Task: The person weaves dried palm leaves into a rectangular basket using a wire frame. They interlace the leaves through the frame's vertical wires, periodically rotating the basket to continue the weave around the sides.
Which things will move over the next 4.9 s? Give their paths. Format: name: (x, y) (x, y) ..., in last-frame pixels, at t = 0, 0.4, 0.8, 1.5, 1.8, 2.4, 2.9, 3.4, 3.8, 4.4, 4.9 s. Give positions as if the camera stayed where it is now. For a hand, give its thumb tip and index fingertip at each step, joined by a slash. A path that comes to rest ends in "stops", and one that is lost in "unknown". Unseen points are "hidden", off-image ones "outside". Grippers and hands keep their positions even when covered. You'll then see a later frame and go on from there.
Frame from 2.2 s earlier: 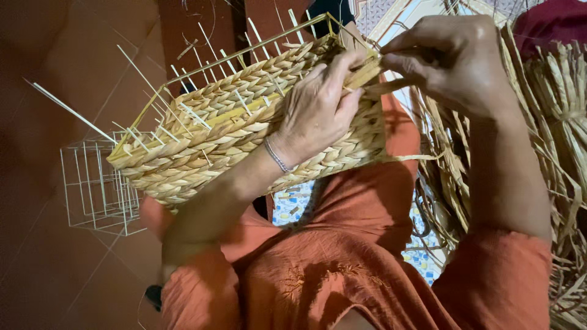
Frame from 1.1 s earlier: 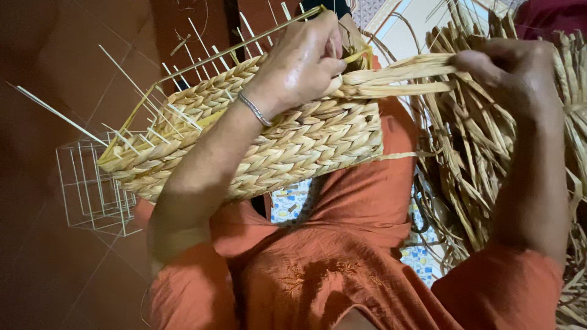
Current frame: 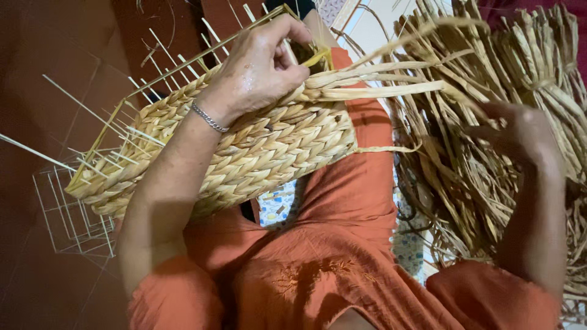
bunch of dried leaf weaving strands: (385, 78) (387, 83) (358, 74) (351, 81) (342, 82) (339, 77) (346, 66) (365, 45) (382, 48) (389, 48) (358, 54)
left hand: (301, 64)/(305, 40) (301, 70)/(299, 42) (311, 72)/(310, 60) (325, 58)/(320, 56) (332, 51)/(321, 35) (332, 56)/(335, 39) (322, 103)/(346, 62) (309, 94)/(344, 45) (320, 74)/(328, 33) (297, 83)/(309, 46) (303, 73)/(315, 40)
right hand: (471, 130)/(481, 108) (451, 99)/(455, 92) (385, 100)/(391, 90) (326, 87)/(330, 76) (353, 56)/(352, 46) (354, 38)/(350, 44) (343, 2)/(347, 4) outside outside outside (348, 82)/(352, 55)

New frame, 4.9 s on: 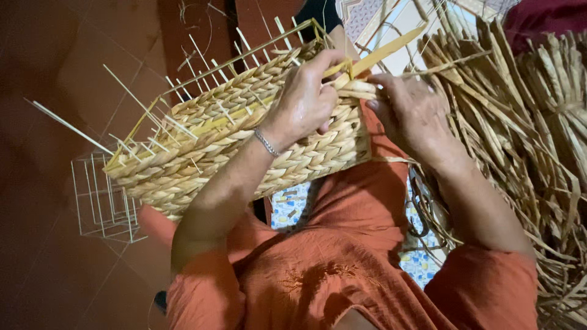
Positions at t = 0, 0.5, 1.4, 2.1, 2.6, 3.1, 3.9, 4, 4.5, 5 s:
woven rectangular basket on wire frame: (245, 126) (245, 125) (231, 112) (220, 100) (218, 83) (215, 87) (208, 84) (207, 83) (215, 84) (224, 79)
bunch of dried leaf weaving strands: (381, 73) (368, 68) (270, 93) (215, 148) (231, 130) (223, 131) (225, 125) (224, 124) (224, 131) (232, 129)
left hand: (326, 88)/(340, 58) (331, 72)/(340, 34) (205, 74)/(187, 44) (155, 145)/(149, 128) (184, 132)/(182, 121) (183, 134)/(180, 117) (202, 125)/(186, 111) (201, 128)/(190, 118) (200, 121)/(193, 130) (202, 116)/(196, 110)
right hand: (369, 99)/(374, 74) (373, 55)/(372, 51) (311, 55)/(308, 45) (282, 67)/(278, 43) (290, 34)/(289, 0) (227, 103)/(222, 97) (217, 85)/(215, 84) (216, 87)/(215, 83) (214, 116)/(221, 104) (260, 142)/(244, 129)

